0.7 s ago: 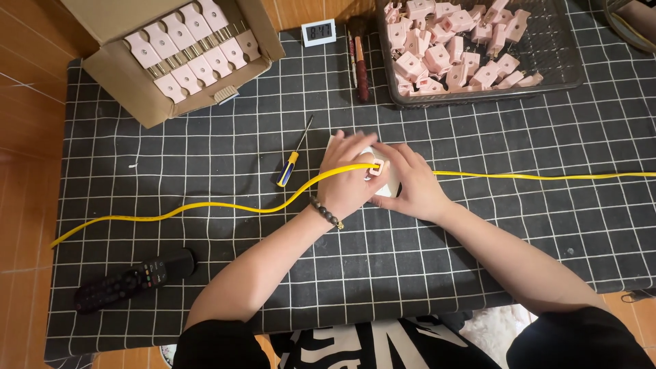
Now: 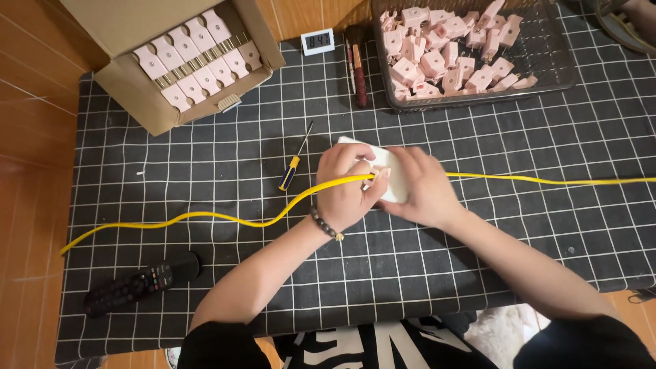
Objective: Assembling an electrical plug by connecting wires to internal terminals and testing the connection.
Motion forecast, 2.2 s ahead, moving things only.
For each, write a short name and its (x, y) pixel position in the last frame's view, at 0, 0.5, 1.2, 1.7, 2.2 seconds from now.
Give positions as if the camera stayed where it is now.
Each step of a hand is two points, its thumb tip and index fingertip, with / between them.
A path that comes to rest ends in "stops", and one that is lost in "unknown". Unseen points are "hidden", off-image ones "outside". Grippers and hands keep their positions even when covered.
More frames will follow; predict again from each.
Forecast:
white power socket block: (383, 168) (557, 151) (564, 148) stops
pink plug with yellow cable: (378, 175) (393, 190) (372, 173) (377, 181) (389, 161)
pink plug cover: hidden (393, 189) (371, 172) (369, 185) (330, 156)
left hand: (388, 169)/(369, 178) (382, 192)/(388, 214) (363, 183)/(387, 202) (376, 194)/(380, 166) (319, 168)/(316, 142)
right hand: (383, 204)/(391, 149) (544, 177)/(590, 148) (379, 171)/(362, 153) (372, 178)/(363, 167) (381, 167)/(383, 148)

